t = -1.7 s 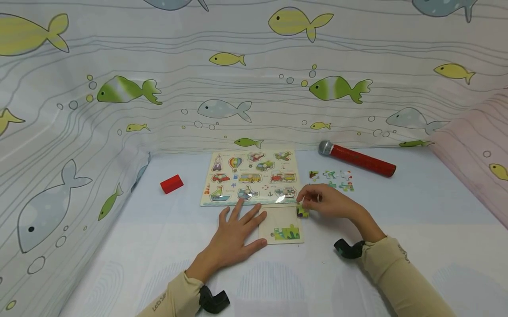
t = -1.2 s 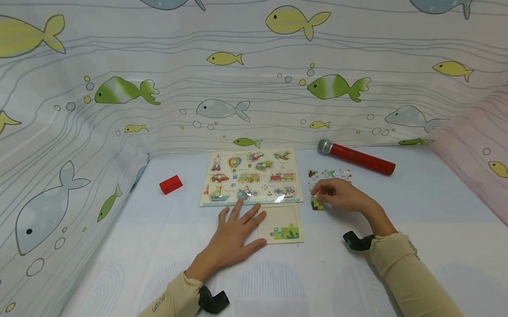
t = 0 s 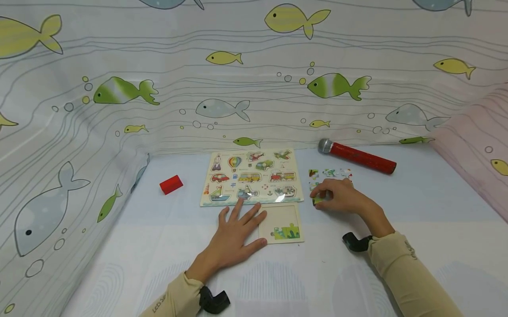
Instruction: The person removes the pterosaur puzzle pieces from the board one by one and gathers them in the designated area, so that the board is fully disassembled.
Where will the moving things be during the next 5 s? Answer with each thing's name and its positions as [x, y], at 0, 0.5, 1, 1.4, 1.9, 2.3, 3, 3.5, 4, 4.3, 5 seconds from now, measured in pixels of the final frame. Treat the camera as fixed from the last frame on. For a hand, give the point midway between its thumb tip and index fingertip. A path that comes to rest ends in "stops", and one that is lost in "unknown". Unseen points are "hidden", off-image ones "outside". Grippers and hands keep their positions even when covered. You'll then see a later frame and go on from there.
right hand: [310, 204] [309, 202] [303, 203] [290, 215] [280, 234] [281, 237] [278, 234] stops

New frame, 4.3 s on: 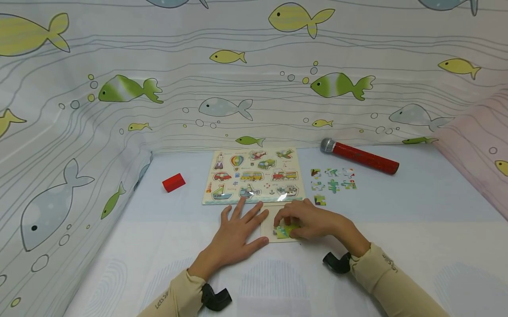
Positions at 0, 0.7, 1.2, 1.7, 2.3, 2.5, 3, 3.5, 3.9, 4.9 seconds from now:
green and blue puzzle piece: [281, 232] [281, 232] [282, 232] [281, 230] [312, 202] [325, 198] [334, 200] stops
right hand: [279, 233] [279, 232] [279, 231] [278, 227] [308, 198] [321, 193] [330, 196] [330, 203] stops

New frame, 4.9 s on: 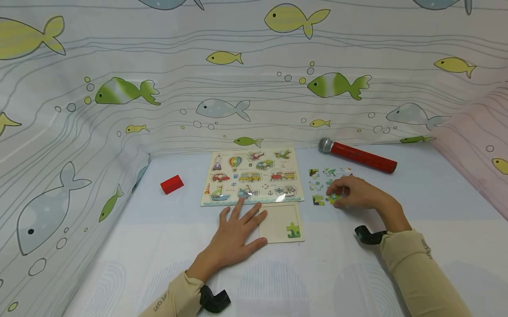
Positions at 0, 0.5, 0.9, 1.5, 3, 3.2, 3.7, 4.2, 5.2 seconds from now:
green leafy corner puzzle piece: [294, 231] [294, 231] [294, 231] [294, 231] [292, 231] [295, 225] [324, 200] [345, 197] [352, 198]
right hand: [327, 203] [324, 199] [315, 202] [293, 226] [289, 225] [292, 219] [322, 198] [343, 193] [349, 199]

